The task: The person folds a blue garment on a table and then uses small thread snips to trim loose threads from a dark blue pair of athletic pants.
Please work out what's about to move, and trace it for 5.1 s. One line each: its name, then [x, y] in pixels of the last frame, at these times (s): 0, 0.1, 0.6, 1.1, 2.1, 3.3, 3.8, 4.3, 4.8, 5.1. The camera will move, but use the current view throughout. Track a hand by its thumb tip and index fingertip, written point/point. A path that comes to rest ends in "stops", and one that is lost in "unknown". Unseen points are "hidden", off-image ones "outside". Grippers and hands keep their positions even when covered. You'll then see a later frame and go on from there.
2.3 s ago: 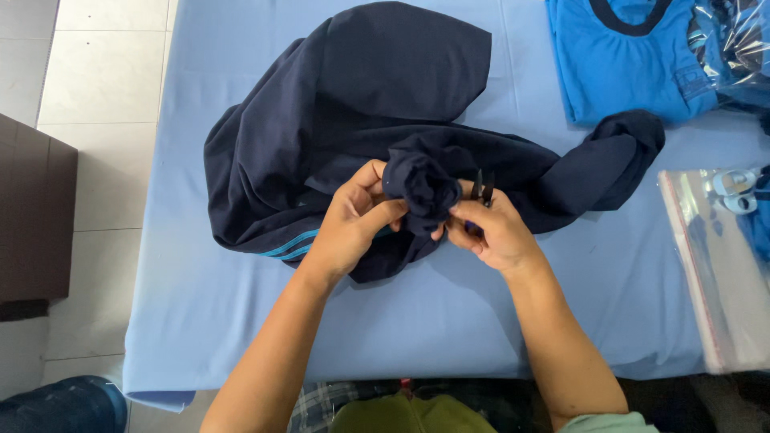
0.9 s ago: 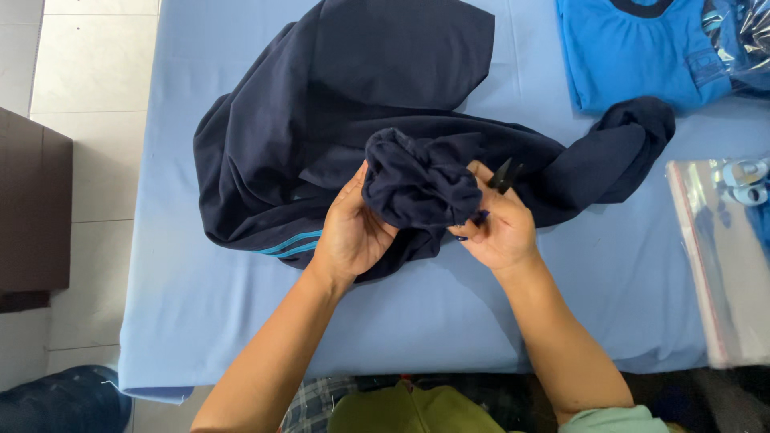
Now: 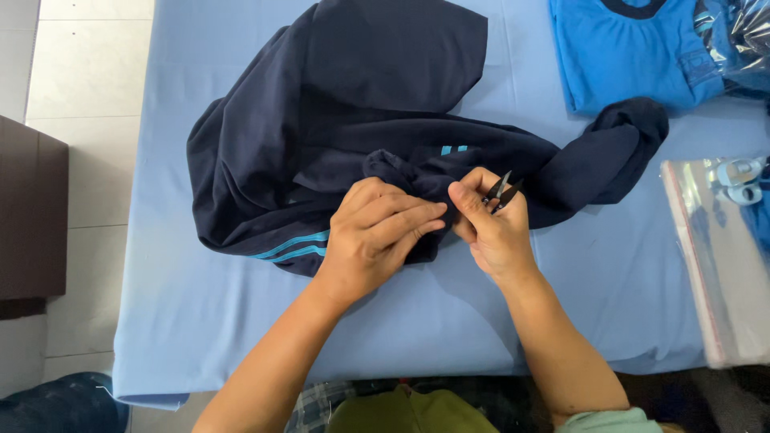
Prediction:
navy athletic pants with light blue stripes: [359, 137] [354, 138] [355, 138] [356, 140] [348, 144] stops
small black thread snips: [499, 195] [502, 195] [503, 192] [496, 195] [495, 189] [449, 211] [439, 209] [468, 203] [457, 210] [459, 209]
left hand: [444, 226]/[443, 215] [437, 220]/[436, 209] [435, 219]/[434, 199] [420, 202]/[431, 213] [428, 214]/[431, 212] [431, 211]/[430, 215] [429, 213]/[428, 219] [401, 191]/[414, 206] [418, 201]/[420, 201] [415, 198]/[421, 201]
right hand: [457, 191]/[459, 212] [455, 193]/[459, 215] [455, 188]/[459, 212] [448, 190]/[454, 214] [482, 205]/[469, 191] [438, 216]/[454, 215] [434, 215]/[450, 214] [442, 209]/[449, 200] [427, 213]/[439, 207] [431, 208]/[441, 204]

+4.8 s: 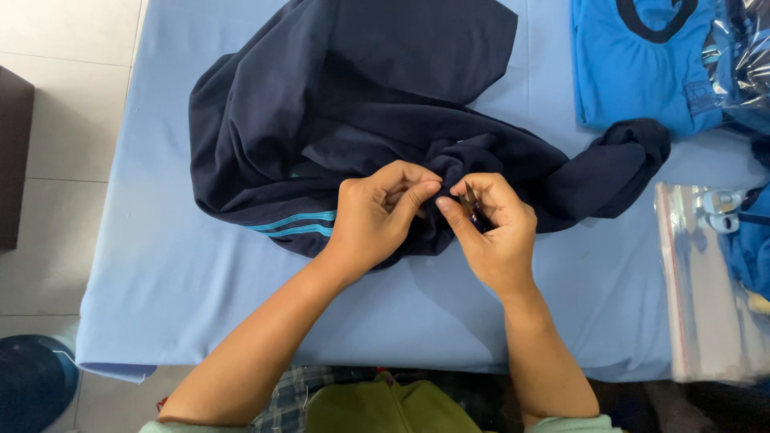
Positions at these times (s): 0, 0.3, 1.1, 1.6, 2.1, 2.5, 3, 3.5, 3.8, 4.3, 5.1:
small black thread snips: [473, 203] [475, 203] [474, 206] [457, 203] [456, 202] [455, 203] [451, 203] [449, 202] [485, 204] [503, 176] [532, 176]
right hand: [442, 203]/[455, 199] [446, 199]/[457, 196] [453, 203]/[462, 202] [452, 210]/[464, 209] [450, 209]/[462, 209] [450, 208]/[460, 207] [449, 206]/[455, 209] [449, 205]/[454, 205] [454, 201]/[462, 197] [481, 181]/[478, 185] [514, 183]/[519, 200]

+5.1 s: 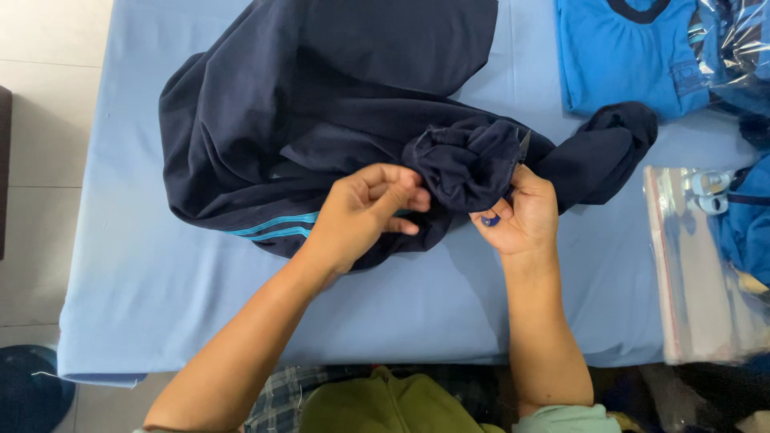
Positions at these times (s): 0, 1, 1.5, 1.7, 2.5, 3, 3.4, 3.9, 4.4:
navy athletic pants with light blue stripes: [346, 115] [347, 121] [346, 119] [346, 119] [348, 119] [346, 124] [354, 136] [339, 126] [488, 200]
small black thread snips: [519, 162] [519, 154] [523, 180] [528, 180] [518, 193] hidden hidden hidden outside
left hand: [413, 187]/[421, 190] [425, 190]/[427, 184] [426, 206]/[412, 190] [429, 224]/[416, 190] [430, 239]/[447, 183] [416, 205]/[428, 180] [419, 272]/[401, 271] [299, 128]/[232, 99] [448, 288]/[452, 312]
right hand: [501, 170]/[507, 188] [510, 175]/[513, 195] [475, 213]/[495, 196] [509, 217]/[499, 193] [475, 240]/[487, 201] unknown

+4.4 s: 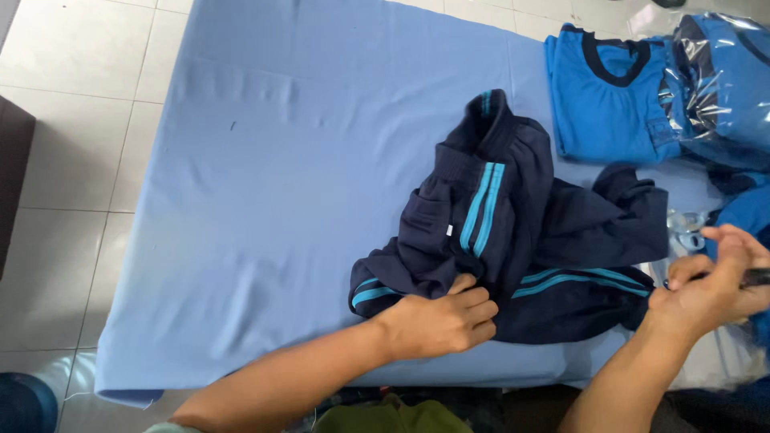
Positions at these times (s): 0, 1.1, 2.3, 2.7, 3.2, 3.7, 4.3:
navy athletic pants with light blue stripes: [505, 229] [538, 61] [381, 181] [373, 187] [357, 195] [339, 207] [339, 207]
small black thread snips: [748, 278] outside [560, 276] [439, 309] [470, 319] [351, 227] [360, 236]
left hand: [471, 306]/[474, 329] [292, 13]/outside [280, 310]/[263, 335] [308, 313]/[286, 303] [284, 348]/[258, 307] [309, 252]/[277, 217] [303, 258]/[297, 247]
right hand: [726, 241]/[713, 240] [734, 175]/[742, 170] [543, 272]/[550, 286] [411, 321]/[420, 277] [452, 348]/[457, 331] [331, 246]/[324, 227] [341, 249]/[334, 233]

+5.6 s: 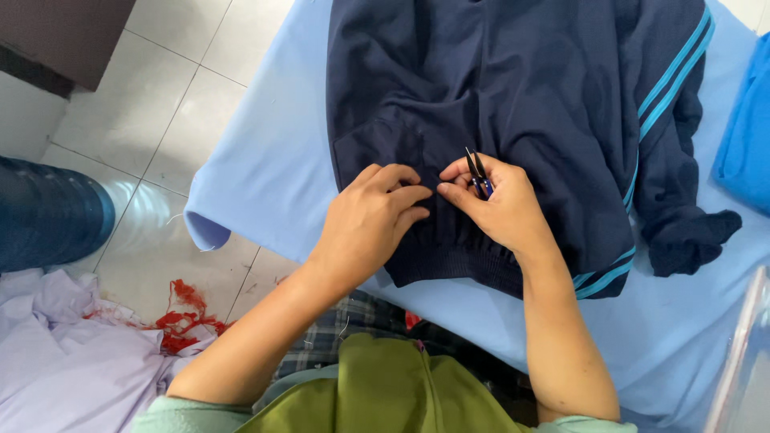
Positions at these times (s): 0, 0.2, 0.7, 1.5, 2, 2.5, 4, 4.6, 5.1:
navy athletic pants with light blue stripes: [499, 120] [499, 120] [499, 120] [499, 120] [499, 120] [502, 130] [505, 129] [502, 132] [538, 116]
small black thread snips: [479, 176] [479, 177] [480, 177] [472, 181] [473, 184] [476, 181] [438, 218] [490, 192] [577, 164]
left hand: [424, 215]/[426, 201] [422, 217]/[419, 211] [386, 181]/[391, 191] [403, 248]/[405, 242] [400, 248]/[403, 246] [425, 209]/[422, 213] [420, 212]/[418, 223] [224, 236]/[247, 264] [352, 230]/[358, 215]
right hand: [444, 197]/[447, 184] [444, 197]/[447, 185] [448, 192]/[449, 184] [433, 213]/[443, 192] [437, 213]/[442, 193] [443, 211]/[445, 193] [442, 229]/[449, 238] [449, 204]/[456, 206] [528, 168]/[531, 174]

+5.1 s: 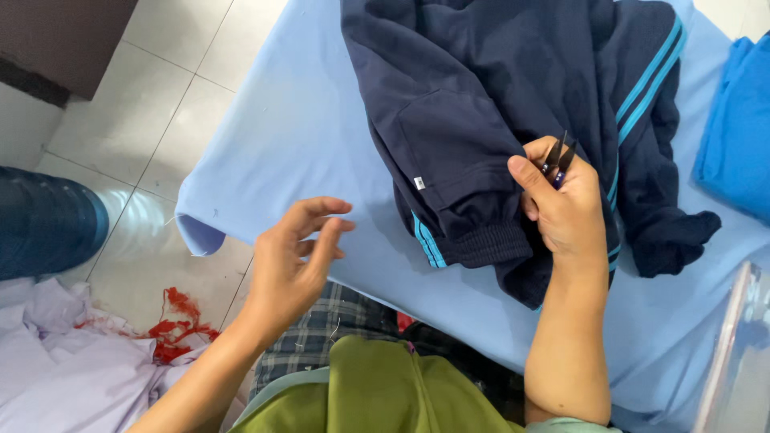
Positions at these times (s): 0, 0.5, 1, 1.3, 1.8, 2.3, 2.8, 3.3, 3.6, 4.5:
small black thread snips: [557, 161] [581, 154] [573, 150] [563, 161] [500, 178] [498, 166] [494, 168] [501, 173] [452, 189] [449, 199]
left hand: [338, 226]/[344, 212] [416, 205]/[407, 200] [421, 213]/[393, 178] [452, 253]/[452, 221] [430, 229]/[426, 233] [431, 212]/[432, 175] [433, 195]/[433, 193] [429, 195]/[426, 197] stops
right hand: [510, 165]/[514, 172] [547, 149]/[547, 158] [534, 149]/[537, 159] [521, 154]/[543, 146] [476, 204]/[477, 178] [471, 201]/[475, 172] [470, 193]/[474, 168] [472, 186]/[479, 164] [451, 202]/[457, 193] [453, 209]/[458, 210]

